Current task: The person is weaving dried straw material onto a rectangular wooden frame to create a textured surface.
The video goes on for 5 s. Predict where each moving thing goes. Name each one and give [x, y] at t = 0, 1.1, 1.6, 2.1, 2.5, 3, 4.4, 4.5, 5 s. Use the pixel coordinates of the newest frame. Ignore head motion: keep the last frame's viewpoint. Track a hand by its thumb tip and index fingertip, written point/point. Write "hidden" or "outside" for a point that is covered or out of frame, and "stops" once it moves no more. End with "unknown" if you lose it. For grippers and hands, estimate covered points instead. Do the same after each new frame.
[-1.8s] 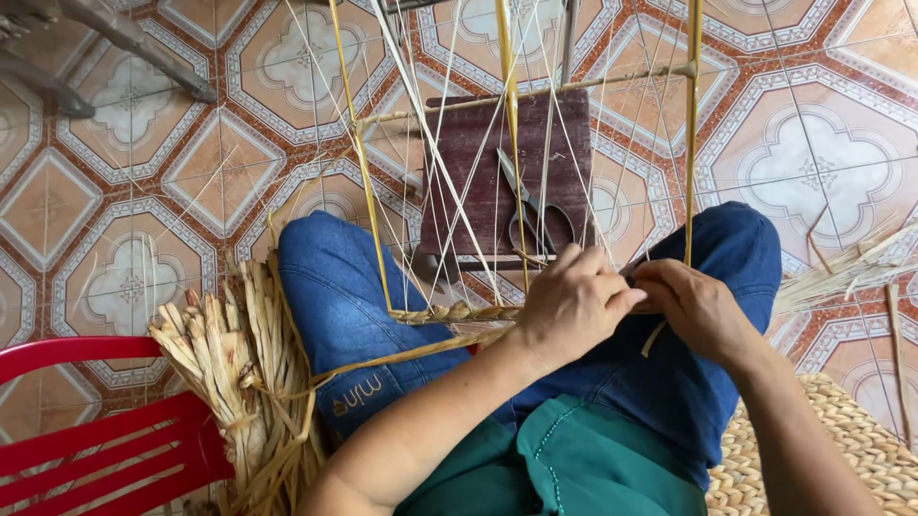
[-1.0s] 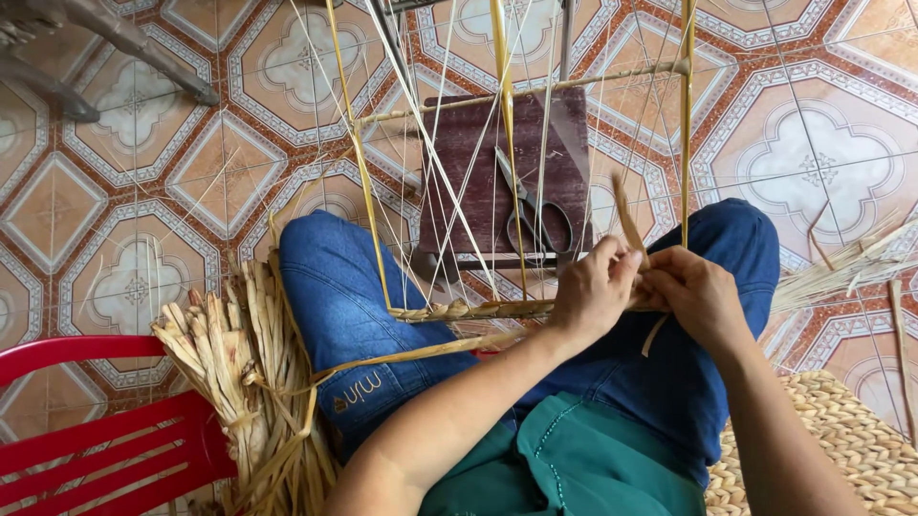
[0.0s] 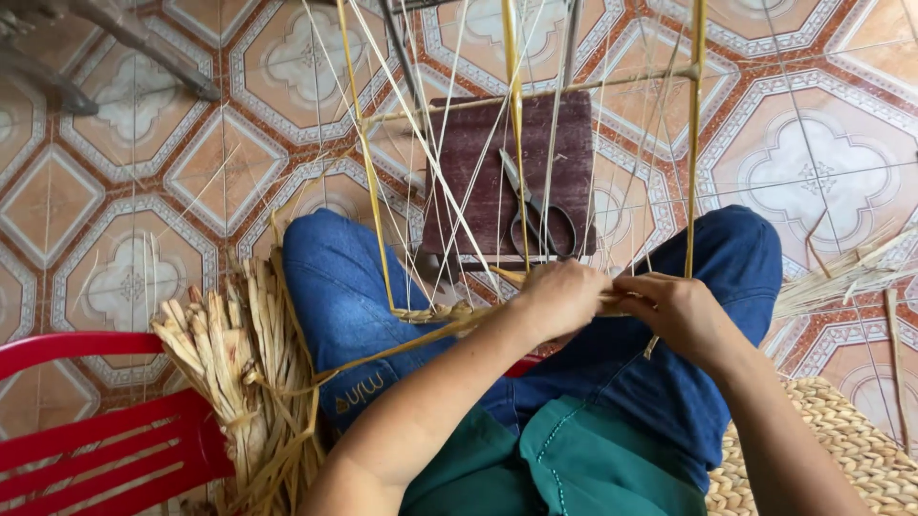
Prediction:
long dried straw strand: [416, 343] [497, 209] [475, 290] [450, 323] [452, 324] [450, 318] [450, 308] [442, 324] [441, 313]
short dried straw strand: [509, 277] [581, 344] [587, 368] [586, 366] [556, 391] hidden hidden hidden hidden
left hand: [601, 296]/[609, 289] [647, 237]/[673, 244] [596, 262]/[593, 226] [579, 316]/[562, 298] [623, 338]/[599, 298] [594, 319]/[601, 277] [623, 294]/[641, 279] [593, 298]/[585, 265] [563, 308]/[569, 289]
right hand: [621, 303]/[618, 285] [634, 283]/[631, 280] [626, 307]/[622, 288] [625, 288]/[628, 285] [662, 277]/[673, 275] [678, 271]/[680, 258] [615, 296]/[617, 283] [610, 299]/[605, 286] [615, 294]/[608, 276]

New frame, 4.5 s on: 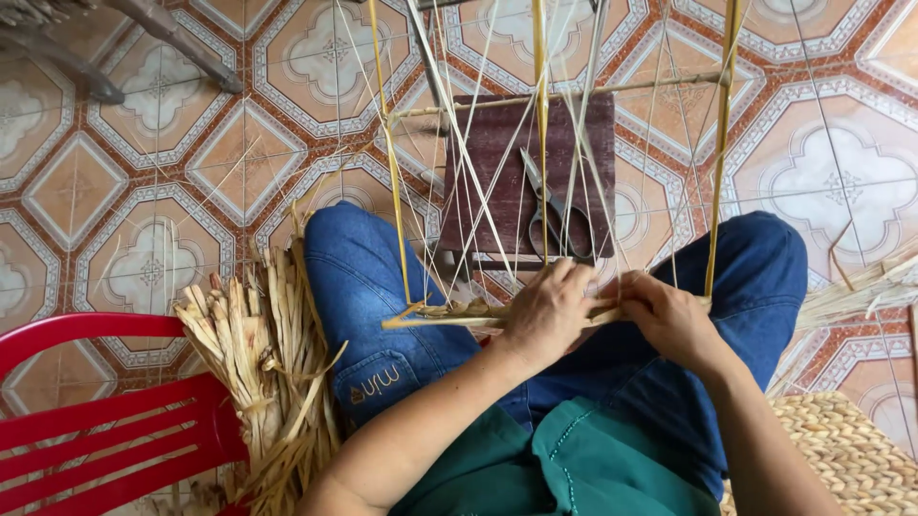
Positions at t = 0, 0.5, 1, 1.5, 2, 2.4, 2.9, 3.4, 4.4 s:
long dried straw strand: [452, 321] [452, 310] [513, 134] [545, 136] [533, 218] [541, 184] [546, 183] [536, 196] [502, 358]
short dried straw strand: hidden hidden hidden [585, 315] [567, 332] [597, 309] [592, 269] hidden hidden
left hand: [605, 300]/[598, 267] [574, 309]/[580, 290] [602, 298]/[588, 295] [598, 245]/[620, 256] [544, 304]/[536, 299] [561, 307]/[561, 292] [596, 291]/[590, 276] [561, 300]/[555, 281] [412, 424]/[400, 424]
right hand: [621, 301]/[616, 288] [628, 296]/[621, 278] [612, 290]/[615, 284] [615, 291]/[623, 288] [608, 289]/[612, 284] [617, 292]/[609, 283] [598, 291]/[600, 279] [590, 300]/[582, 279] [594, 284]/[605, 279]

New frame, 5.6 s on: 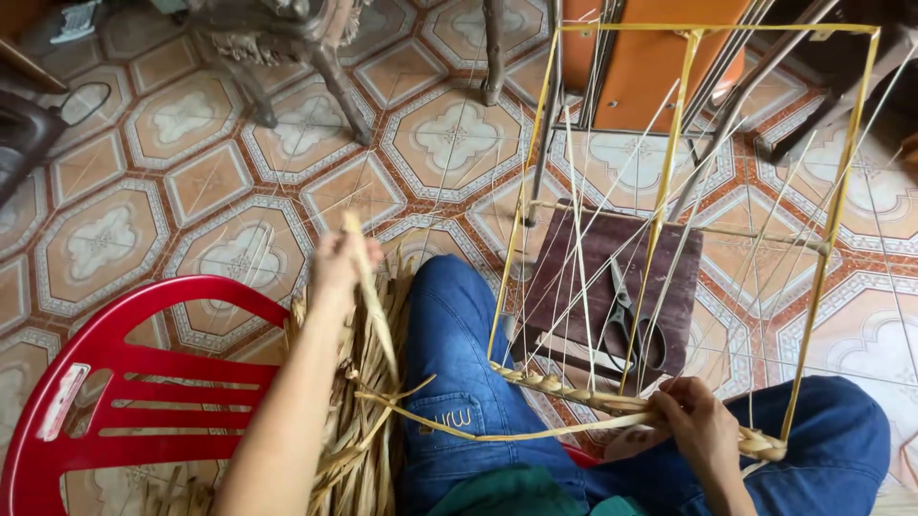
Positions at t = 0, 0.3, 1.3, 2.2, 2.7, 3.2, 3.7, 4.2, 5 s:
rectangular weaving frame with strings: [657, 222] [655, 227] [647, 253] [643, 251] [642, 254] [640, 250] [643, 253] stops
long dried straw strand: [502, 437] [506, 439] [424, 417] [446, 382] [565, 289] [514, 274] [492, 320] [498, 321] [537, 469]
pale dried straw strand: [373, 301] [322, 301] [467, 300] [470, 293] [473, 300] [484, 300] [478, 279] [479, 273] [550, 269]
left hand: [351, 232]/[355, 236] [125, 115]/[157, 103] [646, 404]/[649, 399] [608, 401]/[620, 388] [625, 379]/[613, 384] [628, 339]/[652, 343] [621, 423]/[604, 387] [602, 374]/[599, 368] [603, 423]/[590, 413]
right hand: [661, 393]/[668, 388] [655, 399]/[665, 391] [672, 430]/[679, 425] [685, 371]/[684, 373] [644, 389]/[649, 381] [640, 382]/[646, 378] [641, 375]/[647, 369] [621, 399]/[615, 379] [628, 380]/[637, 371]

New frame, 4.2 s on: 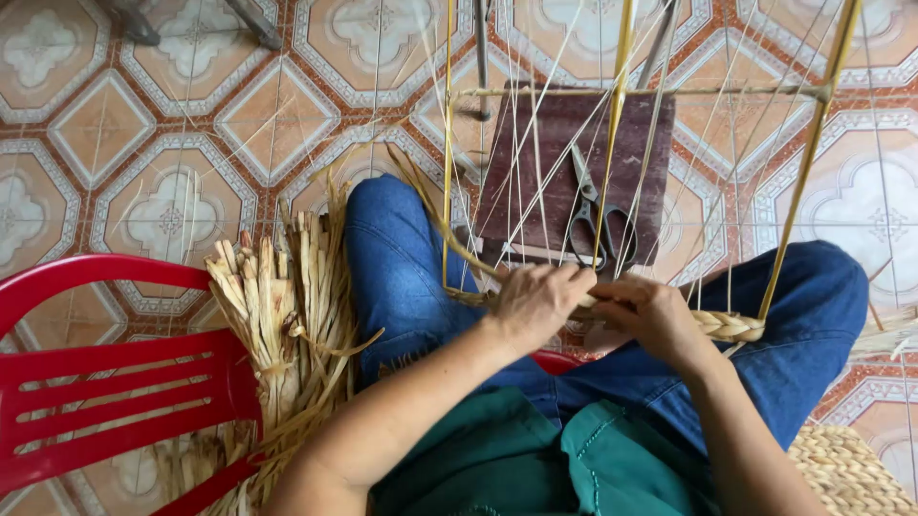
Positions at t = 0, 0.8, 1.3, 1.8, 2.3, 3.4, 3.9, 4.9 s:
long dried straw strand: [459, 251] [521, 395] [533, 382] [527, 381] [501, 380] [546, 199] [499, 217] [527, 304]
pale dried straw strand: [427, 201] [510, 182] [508, 171] [587, 212] [418, 276] [410, 261] stops
left hand: [578, 289]/[574, 283] [583, 340]/[570, 330] [597, 266]/[603, 250] [563, 293]/[551, 299] [330, 255]/[371, 291] [572, 273]/[575, 255] [567, 285]/[568, 245] [517, 305]/[504, 305]
right hand: [600, 312]/[592, 292] [606, 290]/[615, 279] [605, 280]/[611, 282] [604, 291]/[602, 275] [607, 291]/[608, 273] [591, 295]/[593, 282] [583, 298]/[579, 288] [618, 258]/[613, 255]

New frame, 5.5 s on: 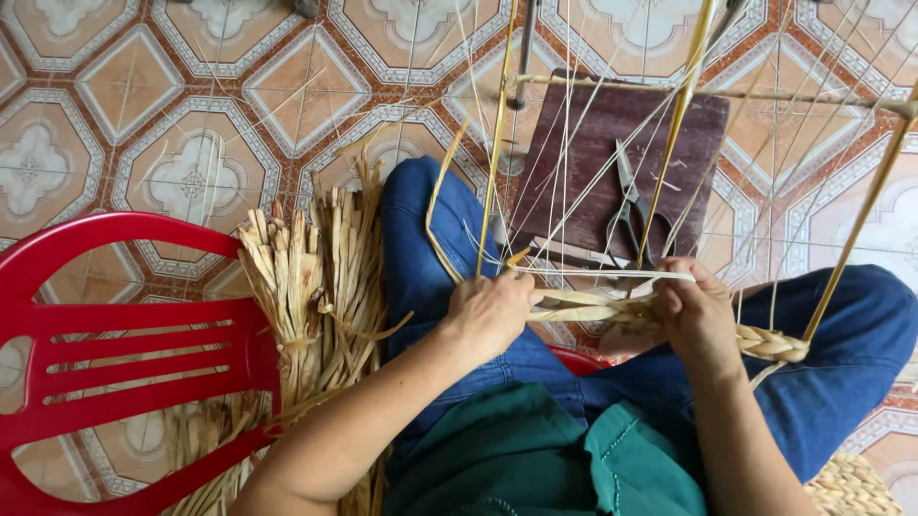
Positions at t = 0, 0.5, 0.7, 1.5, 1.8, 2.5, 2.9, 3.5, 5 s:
rectangular weaving frame with strings: [671, 149] [670, 153] [676, 151] [682, 144] [680, 152] [676, 151] [682, 155] [688, 150] [683, 164]
long dried straw strand: [552, 297] [543, 301] [548, 308] [497, 281] [500, 286] [447, 270] [424, 258] [468, 229] [427, 240]
pale dried straw strand: [433, 236] [457, 243] [450, 246] [484, 316] [487, 323] [417, 302] [406, 269] [543, 168] [539, 303]
thin white cane strip: [602, 274] [602, 258] [608, 271] hidden hidden [673, 148] hidden hidden hidden
left hand: [539, 299]/[520, 297] [513, 306]/[502, 298] [503, 309]/[504, 304] [489, 224]/[478, 197] [493, 231]/[493, 218] [578, 314]/[589, 297] [549, 278]/[542, 286] [589, 241]/[598, 260] [551, 283]/[544, 270]
right hand: [672, 270]/[664, 279] [668, 274]/[661, 265] [701, 274]/[678, 281] [626, 289]/[630, 287] [632, 289]/[633, 293] [622, 276]/[624, 274] [593, 311]/[595, 293] [617, 289]/[616, 283] [581, 306]/[581, 286]

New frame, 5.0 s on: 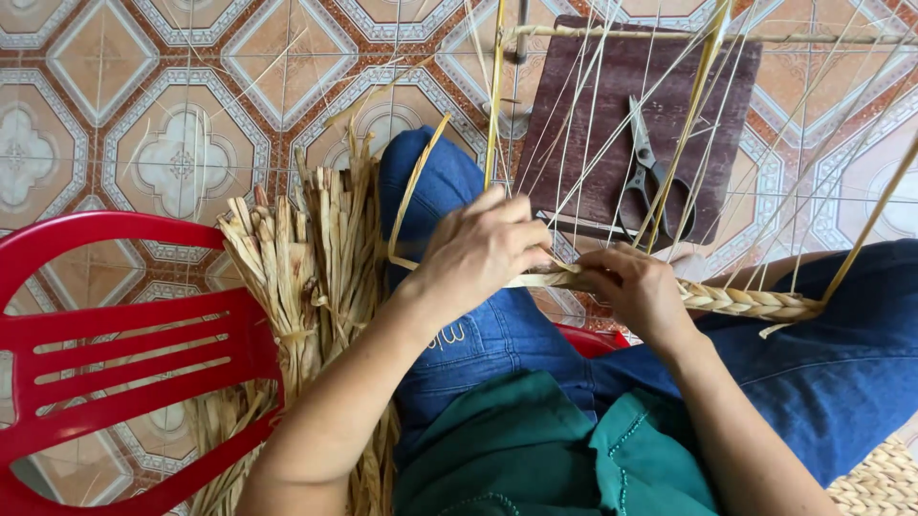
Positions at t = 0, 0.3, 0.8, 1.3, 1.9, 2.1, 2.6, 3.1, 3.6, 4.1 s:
rectangular weaving frame with strings: [691, 115] [697, 103] [701, 101] [706, 104] [711, 105] [701, 109] [706, 106] [697, 100] stops
long dried straw strand: [402, 229] [394, 247] [395, 267] [458, 286] [421, 278] [420, 283] [433, 274] [407, 284] stops
pale dried straw strand: [538, 280] [562, 157] [547, 290] [468, 307] [445, 312] [446, 317] [457, 308] [439, 312] stops
golden dried straw strand: hidden hidden hidden hidden hidden hidden [330, 202] [431, 180] [450, 224] [52, 242]
left hand: [549, 260]/[541, 245] [573, 252]/[571, 243] [542, 266]/[533, 246] [402, 288]/[397, 295] [346, 229]/[347, 228] [358, 198]/[359, 202] [321, 164]/[325, 163] [431, 197]/[429, 132] [442, 228]/[457, 224] outside
right hand: [583, 279]/[583, 257] [591, 262]/[594, 250] [582, 265]/[575, 248] [585, 259]/[592, 255] [611, 264]/[603, 257] [589, 281]/[578, 270] [598, 278]/[587, 269] [559, 235]/[551, 205] [673, 184]/[677, 184] [768, 238]/[761, 234]

